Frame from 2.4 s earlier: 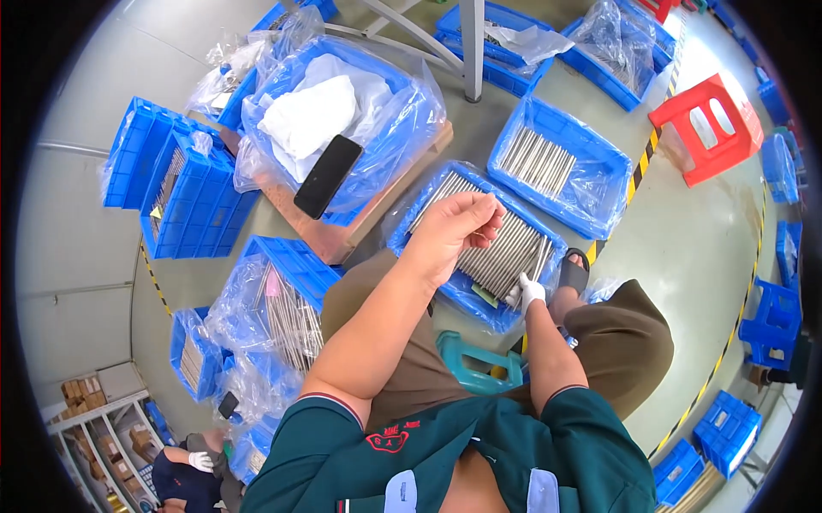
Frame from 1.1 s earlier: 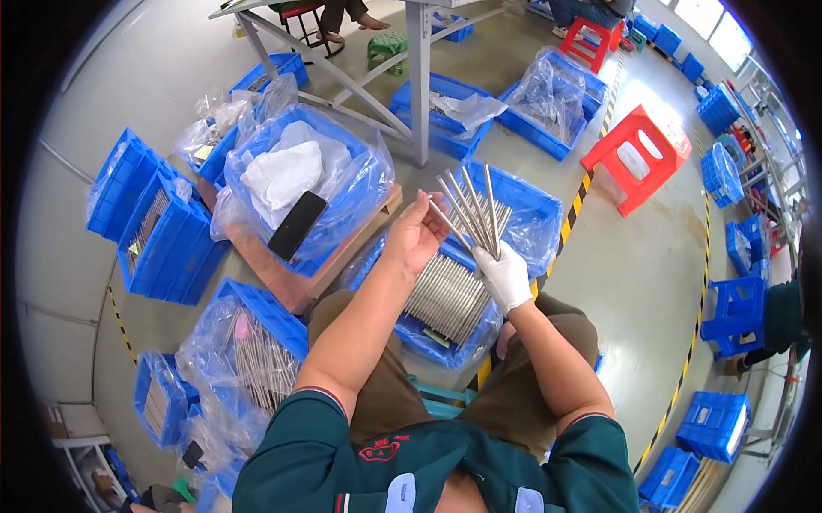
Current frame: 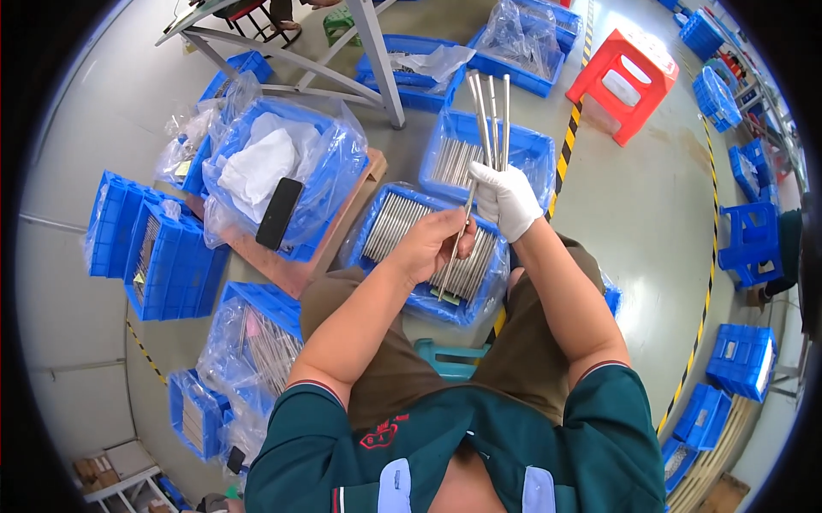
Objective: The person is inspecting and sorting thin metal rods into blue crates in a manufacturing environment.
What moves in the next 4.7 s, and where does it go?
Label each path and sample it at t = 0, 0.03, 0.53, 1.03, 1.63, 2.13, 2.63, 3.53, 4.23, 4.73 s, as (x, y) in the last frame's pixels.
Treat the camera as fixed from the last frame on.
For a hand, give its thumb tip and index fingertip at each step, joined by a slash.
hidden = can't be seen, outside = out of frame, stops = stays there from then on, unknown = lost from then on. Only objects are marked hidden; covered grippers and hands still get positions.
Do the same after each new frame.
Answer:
bunch of thin metal rods: (491, 141) (494, 140) (574, 136) (479, 143) (452, 180) (460, 170) (462, 170) (555, 147) (460, 166) (453, 185)
left hand: (461, 212)/(471, 229) (462, 213)/(473, 230) (476, 264)/(474, 284) (480, 233)/(488, 246) (373, 160)/(396, 162) (420, 171)/(439, 175) (444, 182)/(459, 186) (493, 247)/(493, 268) (458, 208)/(469, 227) (381, 158)/(402, 159)
right hand: (478, 161)/(487, 177) (478, 161)/(491, 178) (559, 127)/(557, 146) (462, 172)/(469, 184) (459, 210)/(461, 213) (459, 197)/(461, 203) (459, 189)/(461, 200) (542, 130)/(539, 144) (459, 187)/(463, 200) (464, 207)/(467, 223)

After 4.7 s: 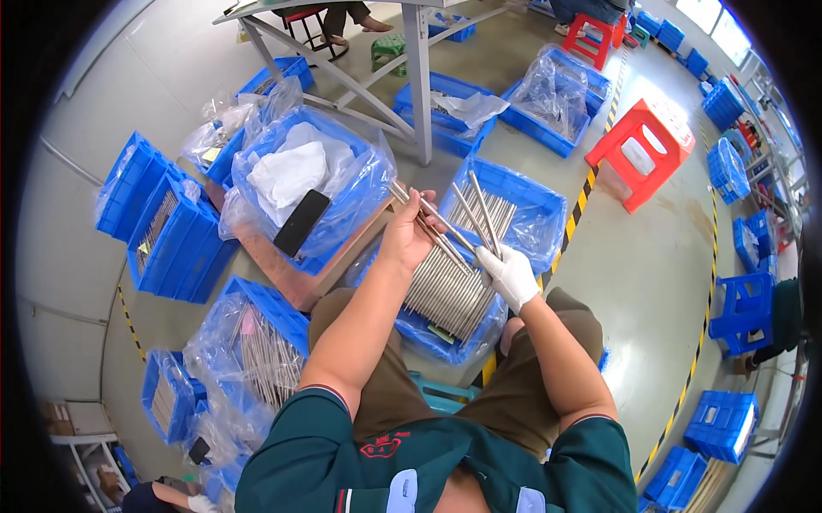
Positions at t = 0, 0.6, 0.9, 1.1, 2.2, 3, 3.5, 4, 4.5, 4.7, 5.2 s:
bunch of thin metal rods: (473, 228) (475, 228) (478, 228) (472, 234) (463, 260) (443, 244) (463, 253) (471, 277) (466, 282) (464, 291) (424, 239)
left hand: (412, 191)/(431, 196) (462, 222)/(475, 226) (468, 226)/(480, 234) (465, 229)/(472, 242) (468, 239)/(477, 253) (437, 206)/(453, 211) (470, 235)/(482, 241) (490, 257)/(492, 271) (472, 249)/(483, 264) (470, 247)/(483, 264) (411, 196)/(424, 203)
right hand: (479, 249)/(479, 266) (476, 235)/(471, 242) (479, 233)/(475, 244) (486, 222)/(482, 233) (481, 226)/(485, 242) (478, 250)/(477, 258) (478, 239)/(474, 249) (484, 227)/(485, 238) (500, 227)/(500, 234) (471, 234)/(483, 247) (476, 256)/(472, 264)

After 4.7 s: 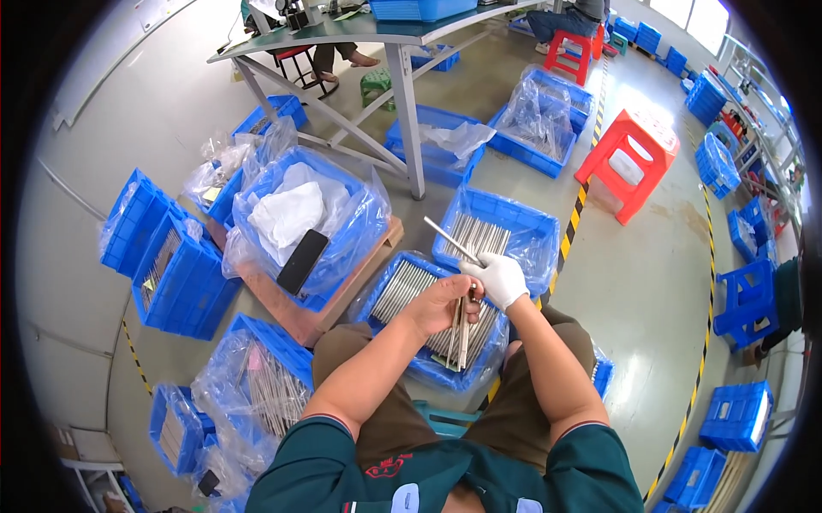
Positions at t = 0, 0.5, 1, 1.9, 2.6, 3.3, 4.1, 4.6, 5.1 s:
bunch of thin metal rods: (461, 318) (420, 271) (425, 266) (459, 291) (459, 305) (517, 256) (513, 268) (510, 259) hidden
left hand: (464, 276)/(478, 291) (404, 230)/(418, 236) (410, 230)/(425, 234) (468, 265)/(475, 274) (460, 272)/(474, 287) (448, 282)/(456, 289) (430, 263)/(438, 282) (427, 269)/(438, 284) (419, 267)/(431, 278)
right hand: (465, 263)/(477, 274) (471, 284)/(468, 292) (474, 278)/(470, 279) (471, 248)/(469, 260) (484, 250)/(481, 276) (519, 228)/(513, 237) (515, 260)/(520, 263) (513, 262)/(516, 263) (486, 239)/(490, 240)

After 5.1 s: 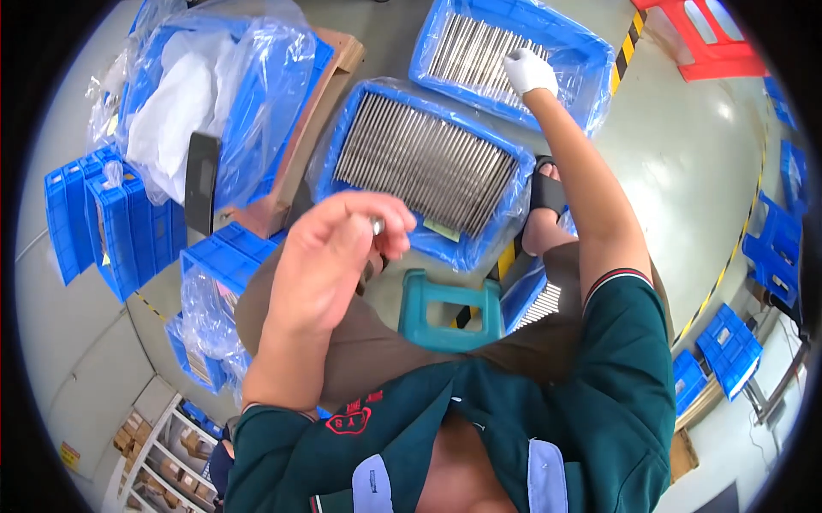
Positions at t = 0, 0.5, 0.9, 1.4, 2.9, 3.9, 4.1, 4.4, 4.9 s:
bunch of thin metal rods: hidden hidden (489, 180) (493, 179) (506, 138) (661, 149) (688, 139) (502, 134) (470, 153)
small metal ring gauge: (376, 226) (339, 231) (319, 229) (321, 213) (428, 136) (506, 293) (440, 234) hidden hidden
left hand: (358, 221)/(393, 226) (311, 227)/(359, 223) (285, 230)/(344, 224) (291, 210)/(341, 210) (411, 141)/(450, 136) (501, 290)/(504, 308) (434, 227)/(449, 250) (478, 269)/(492, 275) (322, 118)/(359, 122)
right hand: (507, 57)/(511, 57) (465, 197)/(472, 197) (473, 195)/(485, 194) (479, 186)/(482, 201) (489, 189)/(495, 190) (619, 98)/(611, 130) (667, 110)/(651, 142) (460, 177)/(470, 175) (476, 201)/(481, 205)

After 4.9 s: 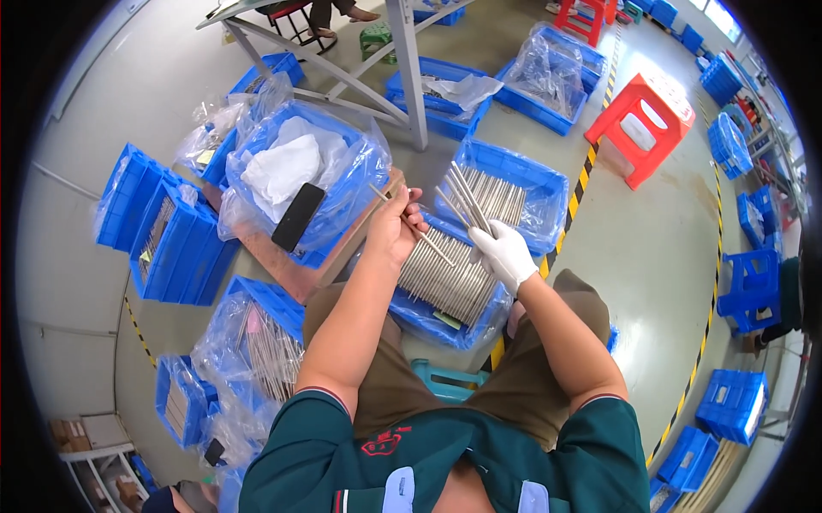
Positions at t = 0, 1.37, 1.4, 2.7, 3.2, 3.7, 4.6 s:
bunch of thin metal rods: (469, 209) (480, 179) (485, 178) (530, 178) (542, 176) (544, 177) (520, 182)
left hand: (403, 185)/(417, 194) (450, 215)/(459, 223) (451, 215)/(460, 224) (490, 244)/(492, 265) (488, 240)/(492, 263) (486, 242)/(486, 264) (472, 236)/(477, 255)
right hand: (472, 231)/(474, 240) (472, 208)/(478, 213) (478, 203)/(484, 208) (511, 182)/(514, 193) (524, 176)/(525, 184) (522, 172)/(526, 186) (502, 178)/(499, 194)

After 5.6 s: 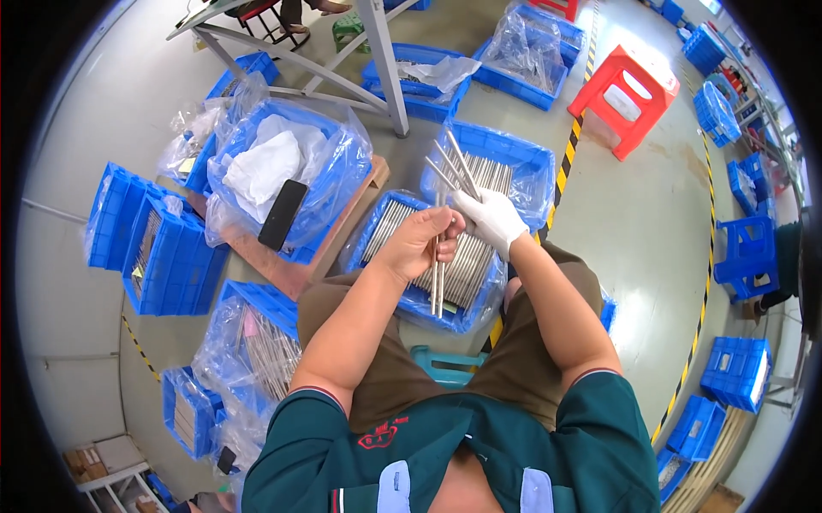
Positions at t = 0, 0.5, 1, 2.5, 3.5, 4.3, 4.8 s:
bunch of thin metal rods: (457, 182) (448, 200) (451, 197) (447, 195) (449, 247) (413, 216) (416, 218)
left hand: (444, 210)/(457, 226) (399, 174)/(420, 178) (440, 193)/(453, 194) (435, 192)/(448, 198) (437, 213)/(453, 234) (390, 178)/(409, 181) (391, 177)/(411, 178)
right hand: (456, 193)/(458, 213) (458, 215)/(462, 222) (454, 204)/(449, 202) (447, 200)/(446, 210) (464, 184)/(468, 204) (455, 219)/(451, 226) (449, 218)/(442, 202)

